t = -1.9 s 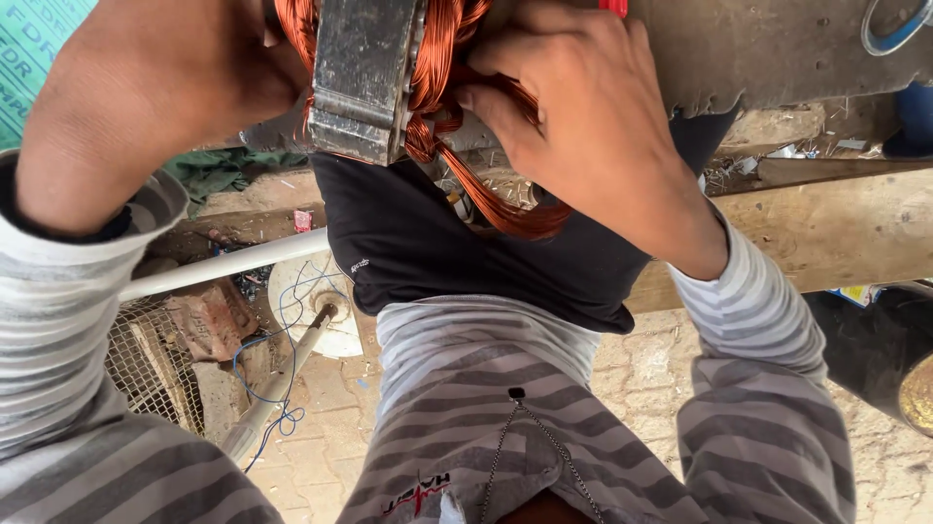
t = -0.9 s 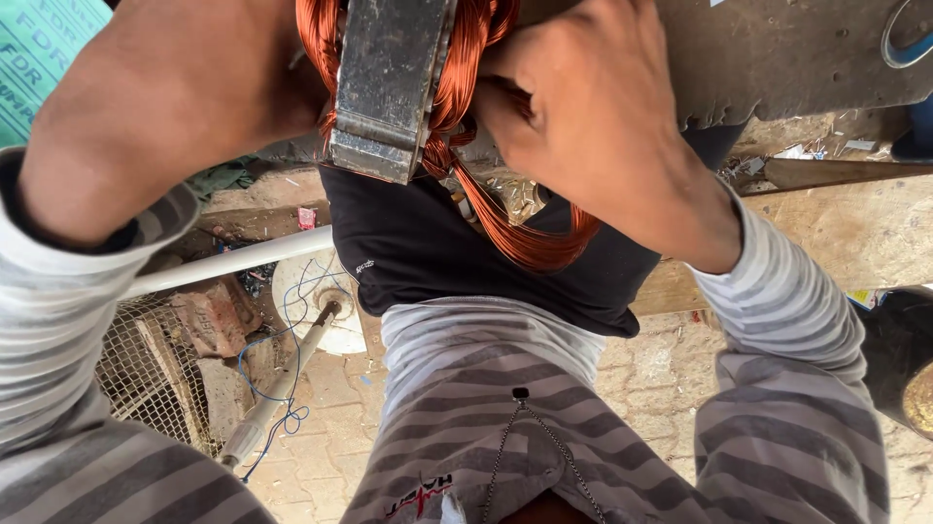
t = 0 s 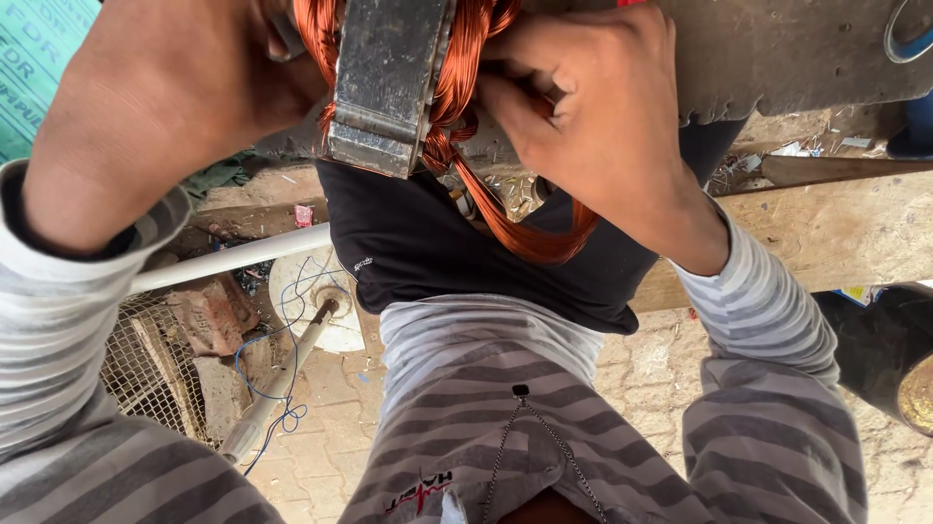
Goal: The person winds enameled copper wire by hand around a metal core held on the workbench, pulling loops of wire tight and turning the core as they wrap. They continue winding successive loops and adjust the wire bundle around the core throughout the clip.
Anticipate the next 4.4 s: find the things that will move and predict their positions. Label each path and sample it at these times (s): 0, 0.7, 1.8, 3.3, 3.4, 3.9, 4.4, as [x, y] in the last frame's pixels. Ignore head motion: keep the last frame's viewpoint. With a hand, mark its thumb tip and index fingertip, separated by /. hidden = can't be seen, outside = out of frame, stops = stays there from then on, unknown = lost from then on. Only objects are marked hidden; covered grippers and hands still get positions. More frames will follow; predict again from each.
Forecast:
metal stator core with copper windings: [389, 76] [410, 80] [412, 72] [416, 34] [412, 26] [400, 52] [418, 49]
copper wire coil loop: [532, 211] [543, 204] [553, 204] [513, 201] [499, 196] [561, 19] [567, 27]
red-handled screwdriver: [630, 3] [630, 3] [630, 3] [630, 3] [630, 3] [630, 3] outside
left hand: [292, 55]/[278, 37] [330, 87]/[299, 45] [338, 68]/[304, 26] [353, 76]/[393, 42] [357, 76]/[392, 43] [379, 50]/[343, 2] [335, 72]/[335, 28]
right hand: [503, 77]/[494, 79] [518, 87]/[525, 95] [527, 76]/[530, 68] [432, 102]/[420, 92] [414, 92]/[407, 89] [418, 169]/[471, 175] outside

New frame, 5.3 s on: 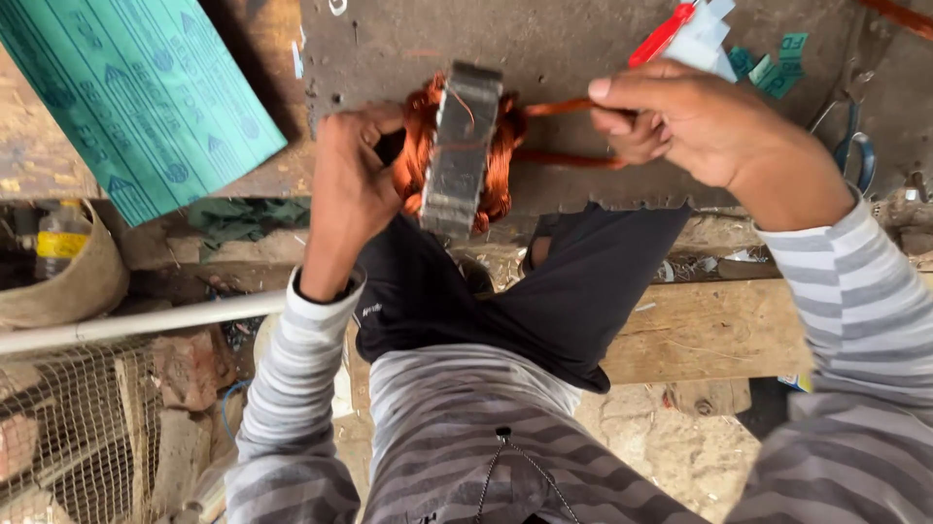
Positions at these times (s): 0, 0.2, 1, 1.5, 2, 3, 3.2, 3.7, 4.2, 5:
copper wire coil loop: [576, 134] [547, 138] [579, 127] [581, 139] [583, 133] [586, 121] [585, 126] [587, 131] [584, 142] [559, 157]
left hand: [401, 149]/[392, 121] [423, 158]/[396, 147] [382, 160]/[382, 142] [412, 152]/[403, 142] [432, 150]/[407, 125] [439, 146]/[417, 135] [439, 147]/[429, 127] [425, 152]/[421, 136] [435, 149]/[408, 146] [436, 144]/[408, 140]
right hand: [608, 87]/[643, 135] [563, 137]/[559, 127] [534, 163]/[528, 156] [527, 190]/[528, 192] [546, 173]/[552, 153] [548, 177]/[551, 163] [527, 180]/[526, 177] [530, 192]/[536, 173] [619, 165]/[623, 114] [549, 181]/[536, 184]

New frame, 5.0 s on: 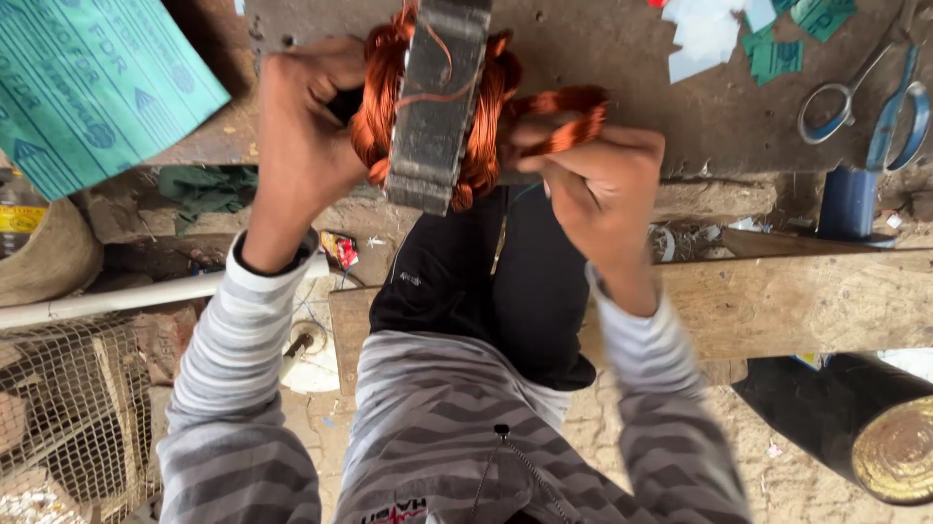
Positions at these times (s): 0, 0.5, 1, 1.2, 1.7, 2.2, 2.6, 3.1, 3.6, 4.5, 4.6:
metal stator core with copper windings: [437, 102] [449, 105] [443, 109] [446, 112] [443, 114] [442, 114] [446, 112] [450, 111] [456, 112] [441, 112] [442, 111]
copper wire coil loop: [561, 119] [519, 87] hidden hidden hidden hidden hidden hidden hidden hidden hidden
left hand: [419, 102]/[387, 97] [388, 139]/[398, 135] [339, 108]/[332, 120] [373, 107]/[372, 101] [361, 137]/[349, 138] [390, 121]/[408, 77] [394, 121]/[402, 77] [356, 129]/[377, 98] [364, 124]/[393, 92] stops
right hand: [549, 148]/[534, 151] [507, 175]/[506, 146] [530, 128]/[538, 123] [524, 128]/[530, 125] [533, 132]/[530, 130] [528, 128]/[528, 126] [520, 130]/[521, 126] [523, 130]/[508, 119] [528, 143]/[527, 136] [524, 128]/[514, 120] [521, 126]/[509, 113]

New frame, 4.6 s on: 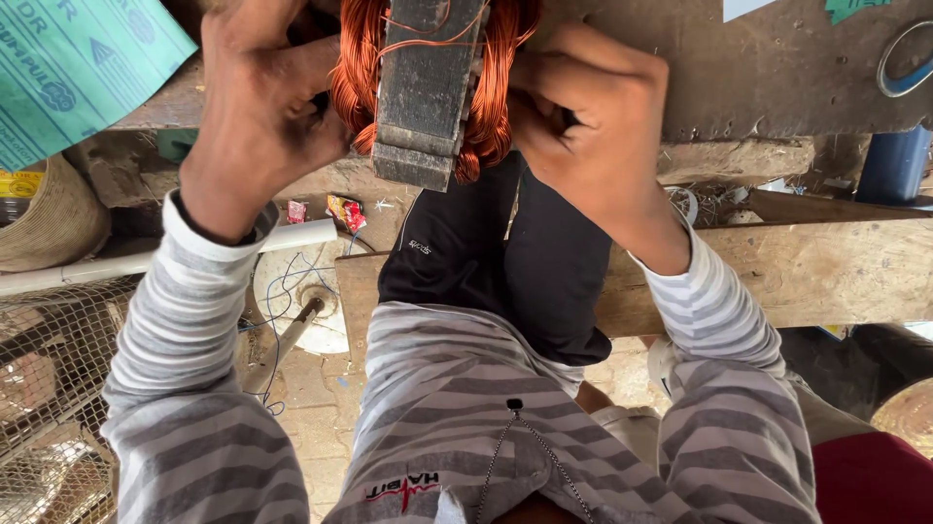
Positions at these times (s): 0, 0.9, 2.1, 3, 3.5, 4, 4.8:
metal stator core with copper windings: [429, 76] [438, 90] [468, 70] [464, 87] [464, 78] [473, 70] [470, 79]
left hand: [346, 95]/[372, 55] [448, 200]/[358, 136] [423, 201]/[391, 82] [410, 219]/[381, 94] [411, 204]/[389, 91] [415, 207]/[419, 63] [416, 211]/[414, 71]
right hand: [521, 91]/[506, 76] [676, 84]/[711, 1] [733, 157]/[715, 125] [531, 172]/[526, 159] [520, 148]/[523, 149] [528, 142]/[523, 144] [535, 152]/[526, 153]

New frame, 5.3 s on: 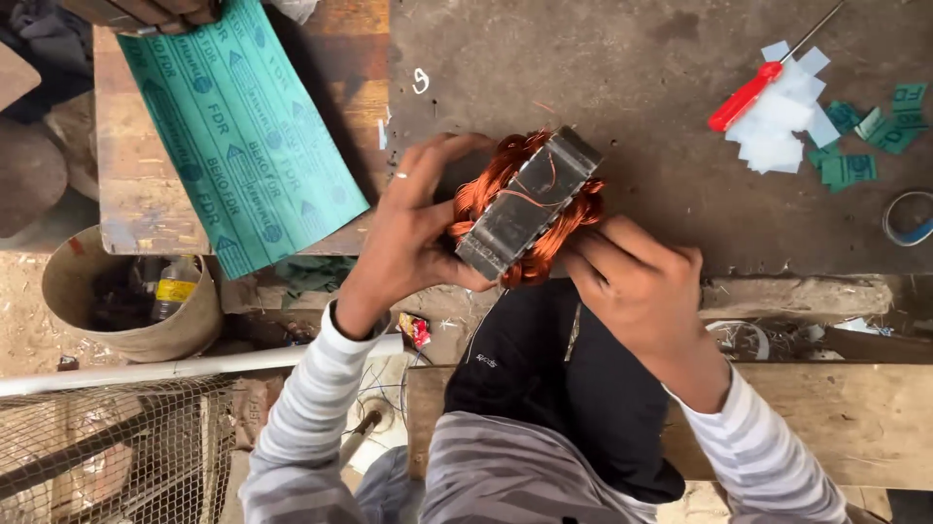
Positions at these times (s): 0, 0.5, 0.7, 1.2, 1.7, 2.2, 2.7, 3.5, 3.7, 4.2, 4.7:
metal stator core with copper windings: [528, 204] [532, 203] [530, 201] [539, 197] [564, 189] [564, 194] [565, 201] [564, 211] [555, 217] [549, 220] [529, 208]
left hand: [497, 280]/[495, 198] [494, 279]/[490, 202] [501, 287]/[489, 200] [546, 287]/[448, 167] [656, 203]/[567, 76] [678, 231]/[584, 140] [662, 244]/[583, 162] [657, 240]/[537, 203] [653, 241]/[535, 204] [641, 198]/[562, 61] [569, 350]/[442, 251]
right hand: [578, 254]/[568, 253] [580, 243]/[585, 257] [575, 236]/[576, 242] [583, 241]/[584, 235] [563, 338]/[561, 260] [514, 388]/[532, 294] [538, 282]/[540, 285] [562, 273]/[568, 277] [548, 286]/[556, 283] [675, 397]/[681, 390] [592, 251]/[611, 181]

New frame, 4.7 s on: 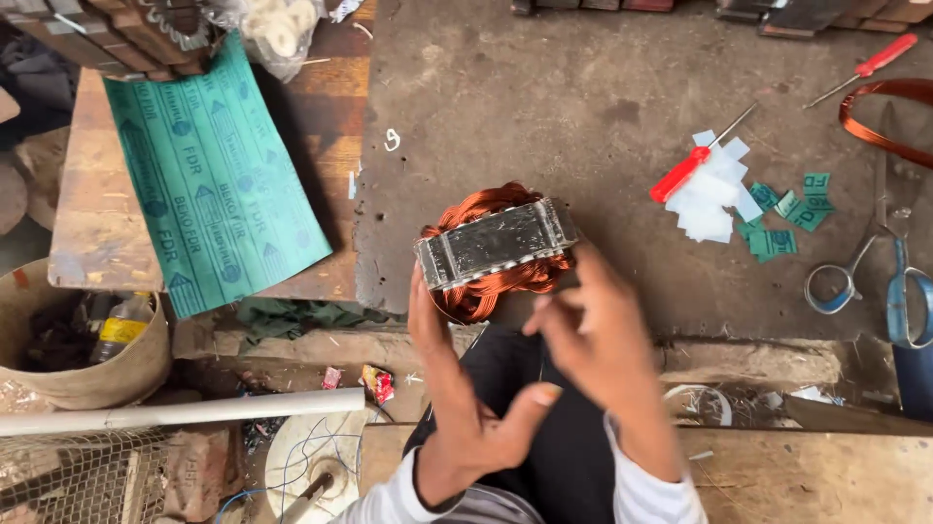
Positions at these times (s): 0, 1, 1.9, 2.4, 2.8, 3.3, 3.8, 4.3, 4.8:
metal stator core with copper windings: [494, 246] [520, 253] [535, 249] [543, 258] [541, 256] [537, 256] [533, 254] [534, 261] [535, 268]
left hand: [523, 375]/[412, 276] [489, 321]/[486, 241] [467, 260]/[486, 238] [487, 251]/[506, 237] [490, 248]/[504, 224] [500, 251]/[506, 227] [478, 250]/[494, 235] [477, 250]/[492, 237] [463, 254]/[472, 251]
right hand: [550, 292]/[568, 231] [578, 296]/[581, 300] [598, 280]/[603, 246] [601, 274]/[602, 281] [599, 276]/[601, 282] [592, 279]/[596, 284] [586, 277]/[587, 281] [585, 286]/[591, 294] [587, 296]/[590, 295]

